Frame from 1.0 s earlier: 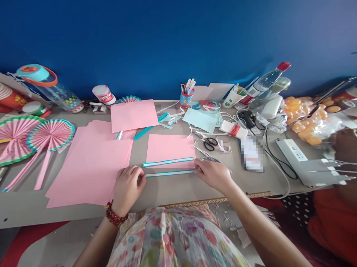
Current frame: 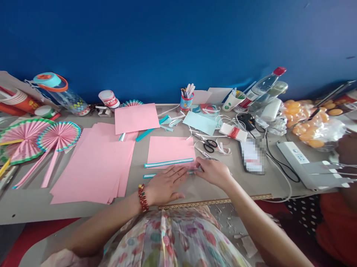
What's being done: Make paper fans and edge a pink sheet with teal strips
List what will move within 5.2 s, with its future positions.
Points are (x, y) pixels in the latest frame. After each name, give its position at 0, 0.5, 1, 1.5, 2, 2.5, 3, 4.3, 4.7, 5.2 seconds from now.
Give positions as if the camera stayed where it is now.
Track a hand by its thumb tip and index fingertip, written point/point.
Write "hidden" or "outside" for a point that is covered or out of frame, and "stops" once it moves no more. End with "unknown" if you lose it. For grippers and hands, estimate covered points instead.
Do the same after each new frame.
teal paper strip: (169, 162) (169, 162) (169, 162) (169, 162) (169, 162) (169, 162) (169, 162) (161, 161) (167, 159) (146, 143)
teal paper strip with white tape: (152, 176) (157, 174) (157, 174) (159, 172) (157, 173) (159, 181) (169, 192) stops
small pink paper sheet: (171, 151) (171, 151) (171, 151) (171, 151) (171, 151) (171, 151) (171, 151) (171, 151) (171, 151) (166, 162)
white tape roll: (211, 160) (211, 160) (211, 160) (210, 164) (212, 168) (223, 166) (237, 146) (230, 149) stops
left hand: (185, 196)/(191, 173) (186, 205)/(196, 177) (191, 209)/(196, 180) (193, 208)/(197, 178) (195, 214)/(196, 179) (188, 191)/(195, 182) (168, 177)/(175, 171) (147, 160)/(145, 164) (141, 157)/(139, 160) (116, 152)/(117, 153)
right hand: (197, 170)/(198, 167) (201, 170)/(200, 170) (201, 172)/(200, 173) (200, 174)/(199, 177) (201, 179)/(199, 180) (225, 174)/(222, 164) (226, 149)/(228, 138) (173, 163)/(175, 168) (193, 156)/(196, 166) (170, 172)/(163, 165)

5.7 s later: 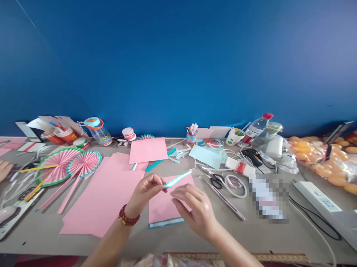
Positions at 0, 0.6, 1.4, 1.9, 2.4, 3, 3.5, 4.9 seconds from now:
teal paper strip: (177, 179) (171, 181) (169, 185) (169, 186) (173, 190) (145, 193) (155, 186) (154, 190)
left hand: (163, 186)/(161, 188) (168, 186)/(170, 189) (170, 190)/(171, 196) (170, 190)/(171, 197) (169, 193)/(170, 200) (128, 192)/(127, 199) (128, 184)/(126, 190) (122, 185)/(121, 187)
right hand: (178, 200)/(171, 199) (178, 189)/(172, 187) (180, 191)/(175, 194) (180, 194)/(175, 194) (187, 188)/(183, 192) (253, 169)/(255, 174) (169, 205)/(171, 185) (190, 193)/(193, 195)

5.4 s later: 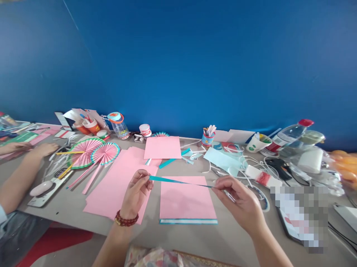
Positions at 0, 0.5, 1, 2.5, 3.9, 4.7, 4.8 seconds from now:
teal paper strip: (180, 182) (184, 184) (184, 176) stops
left hand: (149, 177)/(147, 175) (153, 179)/(153, 176) (153, 175)/(152, 175) (162, 176)/(162, 173) stops
right hand: (216, 189)/(218, 191) (219, 186)/(221, 185) (211, 179)/(215, 180) (209, 176)/(208, 173) (206, 175)/(206, 172) stops

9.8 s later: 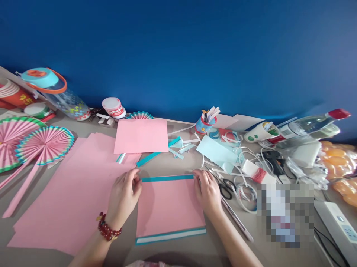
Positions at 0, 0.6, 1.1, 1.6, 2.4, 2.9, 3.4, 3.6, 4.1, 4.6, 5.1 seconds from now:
teal paper strip: (167, 178) (167, 179) (167, 179) (169, 181) (158, 180) (159, 180) (159, 179) (159, 180) (160, 180) (159, 180) (156, 182)
left hand: (137, 181)/(140, 171) (136, 181)/(140, 171) (135, 182)/(138, 173) (146, 186)/(151, 182) (190, 179)/(196, 179) (189, 179)/(192, 181) (190, 180)/(193, 181) (190, 180)/(192, 182) (191, 180)/(193, 181) (191, 180)/(194, 181) (187, 179)/(189, 182)
right hand: (198, 178)/(192, 173) (198, 178)/(194, 175) (198, 178)/(194, 174) (198, 179)/(194, 175) (200, 181)/(198, 177) (201, 183)/(197, 181) (200, 183)/(197, 183) (201, 182)/(197, 183) (201, 182)/(197, 183) (199, 180)/(196, 181) (198, 178)/(195, 179)

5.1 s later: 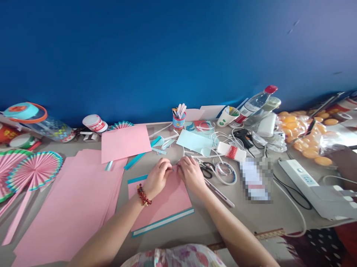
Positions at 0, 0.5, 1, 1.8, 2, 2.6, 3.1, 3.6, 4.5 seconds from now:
teal paper strip: (143, 178) (141, 179) (163, 173) (149, 178) (149, 178) (148, 177) (143, 179) (142, 180) (136, 180)
left hand: (169, 169)/(171, 171) (169, 169)/(170, 172) (159, 170)/(161, 173) (142, 175)/(141, 178) (143, 176)/(142, 179) (142, 177)/(141, 179) (133, 178)/(133, 180) (130, 179)/(131, 181) (126, 179)/(127, 180)
right hand: (180, 166)/(178, 168) (177, 172)/(173, 172) (181, 175)/(174, 170) (181, 175)/(175, 169) (181, 175)/(175, 168) (167, 180)/(161, 175) (167, 181)/(160, 174) stops

